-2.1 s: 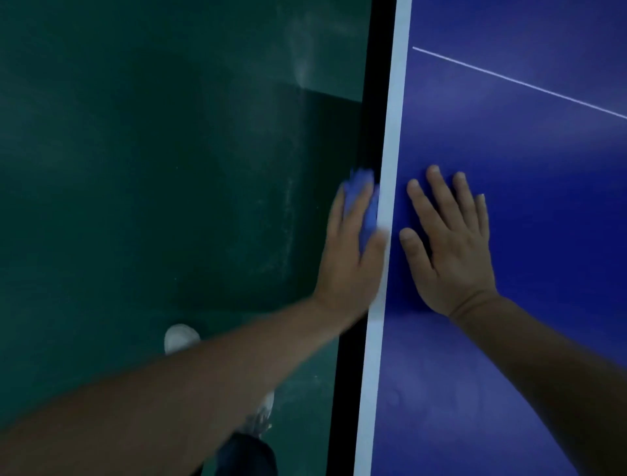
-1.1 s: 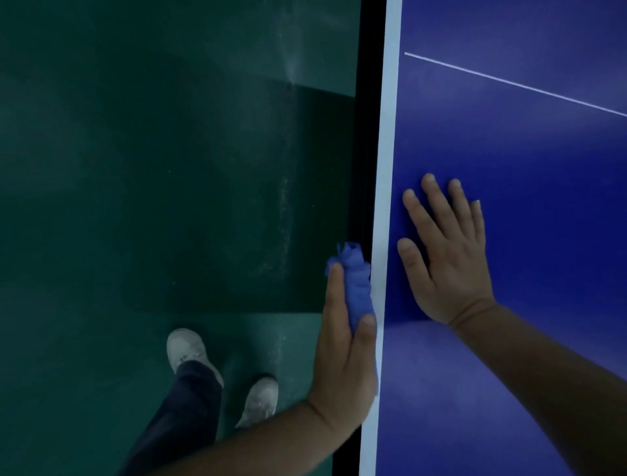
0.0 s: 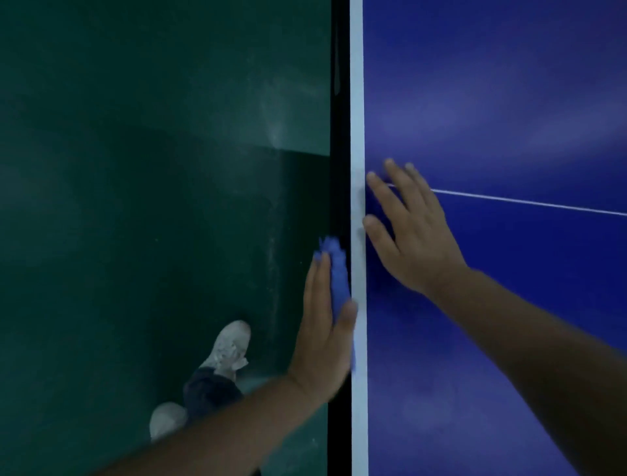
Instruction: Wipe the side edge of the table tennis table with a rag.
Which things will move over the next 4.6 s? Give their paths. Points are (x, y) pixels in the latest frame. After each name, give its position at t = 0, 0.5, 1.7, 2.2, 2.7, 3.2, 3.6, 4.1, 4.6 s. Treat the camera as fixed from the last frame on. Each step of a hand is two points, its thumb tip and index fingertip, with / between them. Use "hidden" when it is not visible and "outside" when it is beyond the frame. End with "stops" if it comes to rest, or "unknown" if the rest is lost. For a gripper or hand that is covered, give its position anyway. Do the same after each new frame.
blue rag: (338, 284) (341, 150) (341, 114) (342, 88) (341, 79) (338, 91) (341, 29) outside (343, 0)
left hand: (354, 298)/(328, 252) (352, 157)/(331, 123) (349, 125)/(332, 87) (351, 93)/(333, 62) (356, 79)/(334, 53) (353, 99)/(332, 68) (353, 41)/(335, 2) outside (350, 12)/outside
right hand: (371, 213)/(376, 175) (373, 177)/(382, 140) (372, 177)/(381, 142) (375, 118)/(377, 92) (378, 43)/(384, 16) stops

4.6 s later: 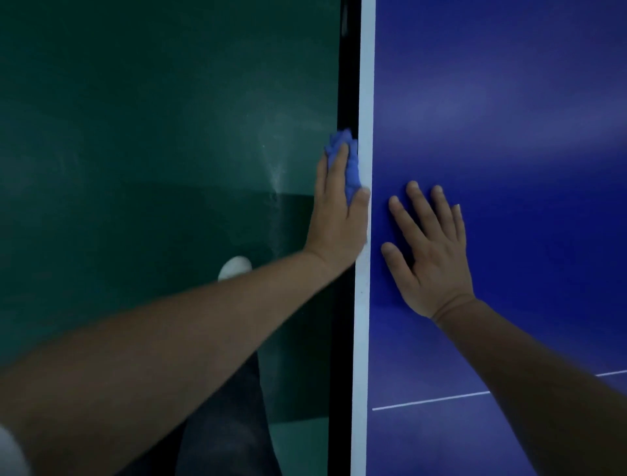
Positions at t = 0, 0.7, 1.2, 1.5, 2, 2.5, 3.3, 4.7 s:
blue rag: (350, 173) (351, 66) (350, 87) (351, 21) outside (351, 11) outside outside
left hand: (357, 189)/(345, 141) (361, 74)/(342, 34) (365, 90)/(346, 50) (361, 31)/outside outside (368, 18)/outside outside outside
right hand: (389, 239)/(398, 195) (393, 68)/(401, 36) (395, 38)/(402, 7) (394, 40)/(403, 7) (392, 39)/(402, 6) (393, 40)/(402, 14) outside outside

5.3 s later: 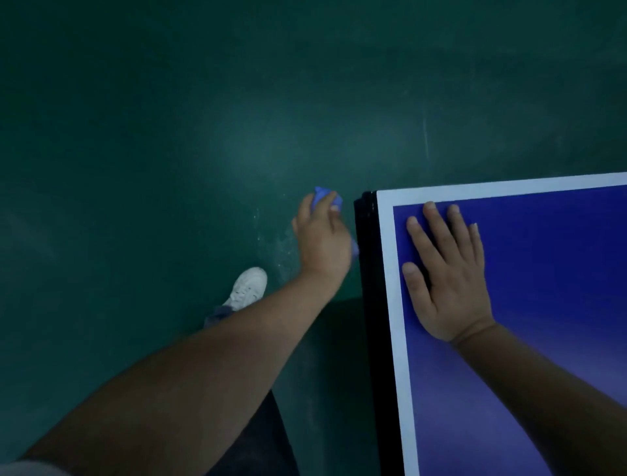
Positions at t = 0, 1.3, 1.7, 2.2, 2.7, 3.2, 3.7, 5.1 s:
blue rag: (335, 210) (429, 164) (475, 168) (509, 169) (533, 172) (550, 173) (538, 169) outside
left hand: (329, 208)/(335, 193) (430, 169)/(449, 156) (471, 176)/(493, 155) (508, 181)/(521, 158) (538, 176)/(542, 163) (552, 178)/(564, 166) (541, 180)/(548, 164) outside
right hand: (411, 260)/(417, 215) (509, 213)/(540, 224) (508, 214)/(538, 222) (505, 215)/(537, 223) (505, 218)/(538, 223) (504, 216)/(539, 223) (538, 212)/(560, 224) outside

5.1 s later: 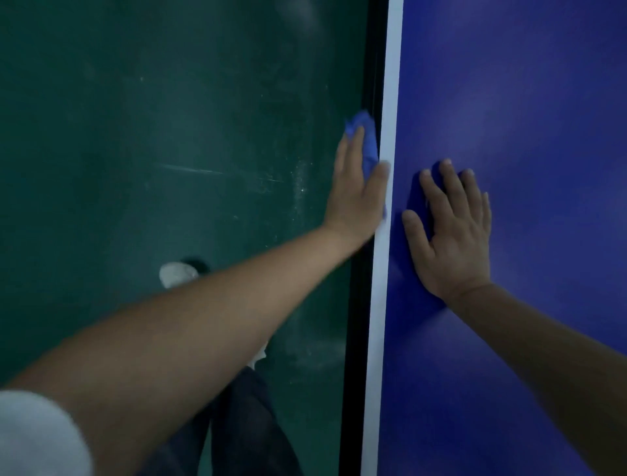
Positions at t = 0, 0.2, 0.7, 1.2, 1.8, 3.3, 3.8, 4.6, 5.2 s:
blue rag: (367, 152) (372, 170) (373, 116) (375, 96) (379, 4) (375, 2) outside outside outside
left hand: (376, 160)/(355, 123) (379, 180)/(364, 137) (381, 129)/(366, 88) (383, 107)/(366, 71) (387, 15)/outside (393, 8)/outside outside outside outside
right hand: (413, 210)/(428, 170) (413, 210)/(429, 170) (411, 208)/(428, 173) (409, 183)/(425, 156) (418, 34)/(432, 1) (416, 41)/(429, 12) outside stops

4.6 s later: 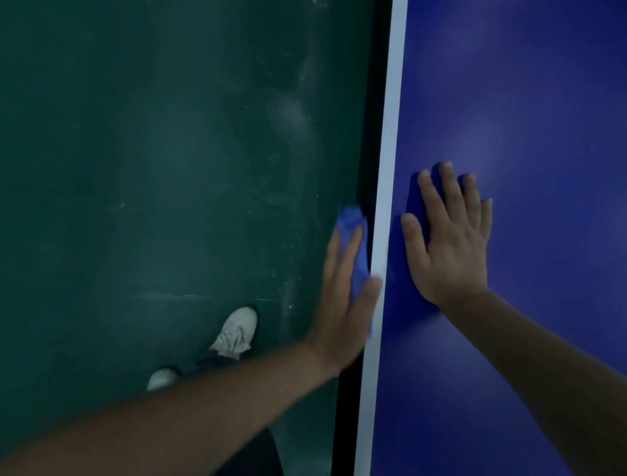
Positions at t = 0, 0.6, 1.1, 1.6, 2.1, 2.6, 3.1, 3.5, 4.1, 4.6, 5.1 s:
blue rag: (357, 256) (361, 244) (373, 118) (380, 52) (370, 83) (375, 75) outside outside outside outside outside
left hand: (378, 266)/(358, 221) (373, 255)/(361, 206) (385, 129)/(369, 83) (391, 64)/(375, 20) (393, 85)/(371, 49) (394, 87)/(375, 50) outside outside outside outside outside
right hand: (412, 213)/(427, 173) (412, 213)/(427, 173) (411, 214)/(425, 176) (428, 15)/outside (426, 8)/outside (426, 5)/outside (425, 6)/outside (423, 8)/outside outside outside outside

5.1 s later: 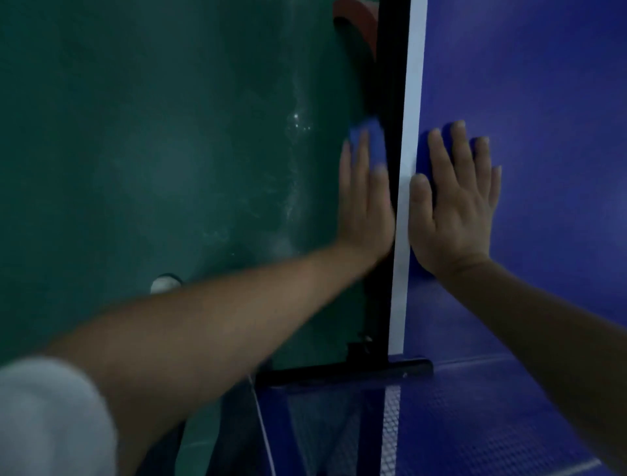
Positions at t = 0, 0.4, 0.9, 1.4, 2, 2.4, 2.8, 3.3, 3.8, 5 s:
blue rag: (371, 157) (371, 215) (368, 237) (378, 232) (382, 192) (392, 70) outside (390, 59) (389, 49) outside
left hand: (376, 170)/(368, 137) (379, 218)/(365, 184) (380, 236)/(359, 213) (387, 246)/(372, 202) (406, 203)/(390, 158) (405, 86)/(395, 36) outside (421, 73)/(405, 12) (420, 53)/(402, 2) outside
right hand: (422, 175)/(441, 132) (421, 173)/(441, 132) (423, 174)/(440, 133) (424, 174)/(439, 131) (444, 87)/(447, 60) (448, 32)/outside (450, 36)/outside (450, 37)/outside (448, 36)/outside outside

